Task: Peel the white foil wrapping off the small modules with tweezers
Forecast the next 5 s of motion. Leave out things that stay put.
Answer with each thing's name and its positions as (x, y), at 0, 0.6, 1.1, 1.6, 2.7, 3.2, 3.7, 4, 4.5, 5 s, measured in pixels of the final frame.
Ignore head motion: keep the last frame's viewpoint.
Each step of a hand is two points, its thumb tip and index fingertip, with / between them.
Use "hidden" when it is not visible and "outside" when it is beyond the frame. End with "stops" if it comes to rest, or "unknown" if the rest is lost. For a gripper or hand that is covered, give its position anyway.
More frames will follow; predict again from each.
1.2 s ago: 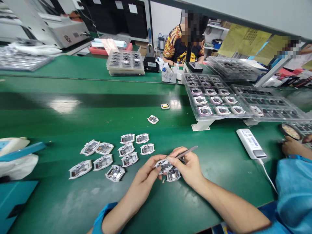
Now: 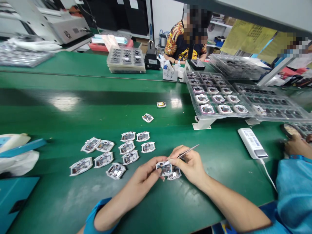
metal tweezers: (184, 153) (185, 152) (184, 154) (186, 165) (183, 156) (183, 160) (184, 158) (182, 160) (187, 156) (183, 162)
small white-edged module: (164, 168) (162, 167) (158, 171) (154, 175) (153, 173) (155, 173) (158, 171) (156, 174) (154, 173) (146, 117)
left hand: (163, 170)/(170, 162) (161, 162)/(167, 159) (162, 159)/(165, 163) (162, 161)/(164, 166) (163, 160)/(163, 167) (163, 160)/(163, 166) (164, 163)/(166, 163) (161, 162)/(164, 163) (164, 168)/(162, 160) (150, 117)/(148, 111)
right hand: (169, 160)/(172, 159) (171, 157)/(173, 155) (169, 159)/(171, 157) (168, 168)/(169, 168) (168, 163)/(171, 160) (167, 164)/(168, 165) (168, 162)/(171, 162) (168, 164)/(170, 163) (172, 158)/(174, 158) (169, 165)/(169, 164)

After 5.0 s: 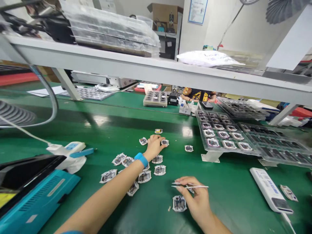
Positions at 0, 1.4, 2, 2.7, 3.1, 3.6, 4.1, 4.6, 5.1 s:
metal tweezers: (190, 187) (192, 185) (193, 182) (193, 181) (193, 176) stops
small white-edged module: (143, 141) (170, 184) (171, 185) (171, 185) stops
left hand: (167, 142)/(166, 138) (173, 190)/(174, 178) (172, 184)/(175, 180) (172, 182)/(174, 182) (173, 182)/(175, 181) (175, 185)/(176, 180) stops
right hand: (179, 187)/(179, 186) (179, 183)/(179, 184) (179, 184)/(180, 184) (179, 183)/(180, 182) (181, 178)/(184, 179) (181, 181)/(183, 180) (182, 177)/(185, 178) stops

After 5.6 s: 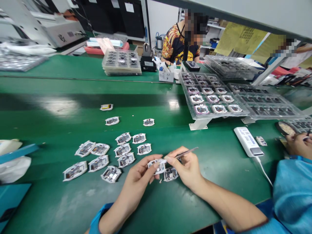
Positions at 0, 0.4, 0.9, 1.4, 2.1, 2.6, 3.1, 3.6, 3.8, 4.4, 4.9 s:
metal tweezers: (182, 154) (183, 156) (180, 153) (181, 162) (182, 156) (182, 154) (182, 153) (180, 154) (180, 156) (180, 155) (183, 154)
small white-edged module: (157, 166) (158, 164) (160, 167) (159, 168) (161, 166) (160, 166) (161, 167) (160, 170) (159, 171) (161, 173) (156, 169)
left hand: (162, 161)/(162, 158) (161, 160)/(162, 157) (159, 160)/(163, 158) (159, 162)/(164, 159) (158, 162)/(164, 157) (161, 166)/(164, 159) (163, 170)/(165, 160) (160, 170)/(166, 162) (159, 171)/(167, 164) (159, 169)/(165, 165) (155, 161)/(159, 161)
right hand: (167, 158)/(169, 159) (167, 159)/(168, 159) (164, 159)/(167, 160) (163, 165)/(165, 166) (165, 161)/(167, 161) (166, 160)/(169, 158) (166, 159)/(170, 158) (166, 160)/(169, 159) (165, 162)/(168, 162) (164, 163)/(167, 163) (166, 160)/(169, 156)

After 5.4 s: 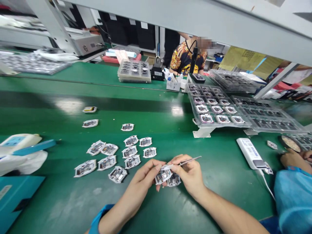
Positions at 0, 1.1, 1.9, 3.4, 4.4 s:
metal tweezers: (185, 162) (187, 171) (183, 169) (184, 168) (186, 173)
small white-edged module: (163, 174) (161, 177) (162, 176) (159, 176) (127, 117)
small white-edged module: (127, 127) (127, 127) (127, 127) (127, 127) (92, 126)
left hand: (164, 164)/(166, 169) (165, 166)/(166, 172) (167, 167)/(167, 173) (165, 170)/(167, 169) (112, 123)/(107, 118)
right hand: (170, 167)/(173, 165) (170, 173)/(170, 176) (169, 171)/(169, 172) (170, 169)/(170, 170) (172, 172)/(171, 173)

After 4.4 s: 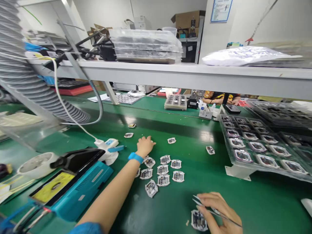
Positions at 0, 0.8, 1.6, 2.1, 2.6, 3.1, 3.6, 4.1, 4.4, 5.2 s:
metal tweezers: (217, 213) (225, 226) (228, 202) (214, 205) (218, 201) (218, 200) (220, 193) (221, 200) (222, 193) (221, 194)
small white-edged module: (146, 140) (218, 185) stops
small white-edged module: (210, 150) (223, 152) (232, 195) (197, 183) (200, 186) (200, 184) (203, 183) (205, 180) (205, 182) (206, 183)
left hand: (157, 140)/(154, 136) (213, 151)/(212, 144) (203, 200)/(202, 182) (194, 203)/(195, 188) (198, 205)/(201, 198) (197, 198)/(198, 195) (195, 193)/(197, 193) (199, 193)/(199, 192) (199, 198)/(197, 192) (199, 202)/(199, 195)
right hand: (202, 205)/(201, 205) (208, 215)/(208, 213) (211, 196)/(211, 196) (199, 200)/(200, 202) (201, 197)/(202, 196) (201, 198)/(202, 197) (205, 191)/(206, 192) (204, 197)/(205, 197) (206, 191)/(207, 192) (205, 192)/(207, 193)

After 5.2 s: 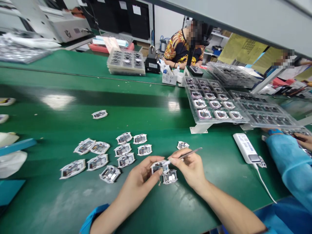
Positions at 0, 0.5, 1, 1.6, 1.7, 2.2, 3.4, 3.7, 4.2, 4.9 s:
metal tweezers: (186, 155) (186, 160) (184, 158) (184, 155) (184, 155) (184, 155) (185, 165) (189, 179) (188, 165) (184, 166)
small white-edged module: (160, 168) (158, 168) (161, 169) (162, 168) (163, 168) (162, 170) (159, 173) (158, 173) (157, 173) (161, 176)
left hand: (165, 170)/(165, 162) (165, 163)/(165, 161) (159, 162)/(165, 161) (163, 168)/(167, 163) (163, 169)/(167, 163) (162, 171)/(166, 163) (161, 161)/(163, 165) (161, 162)/(162, 166) (161, 163)/(163, 167) (162, 165)/(164, 171)
right hand: (171, 159)/(173, 159) (169, 163)/(171, 163) (168, 162)/(170, 162) (169, 159)/(172, 160) (169, 160)/(172, 159) (169, 161)/(171, 161) (167, 169)/(169, 168) (167, 177)/(165, 179) (171, 167)/(172, 167) (168, 168)/(168, 170)

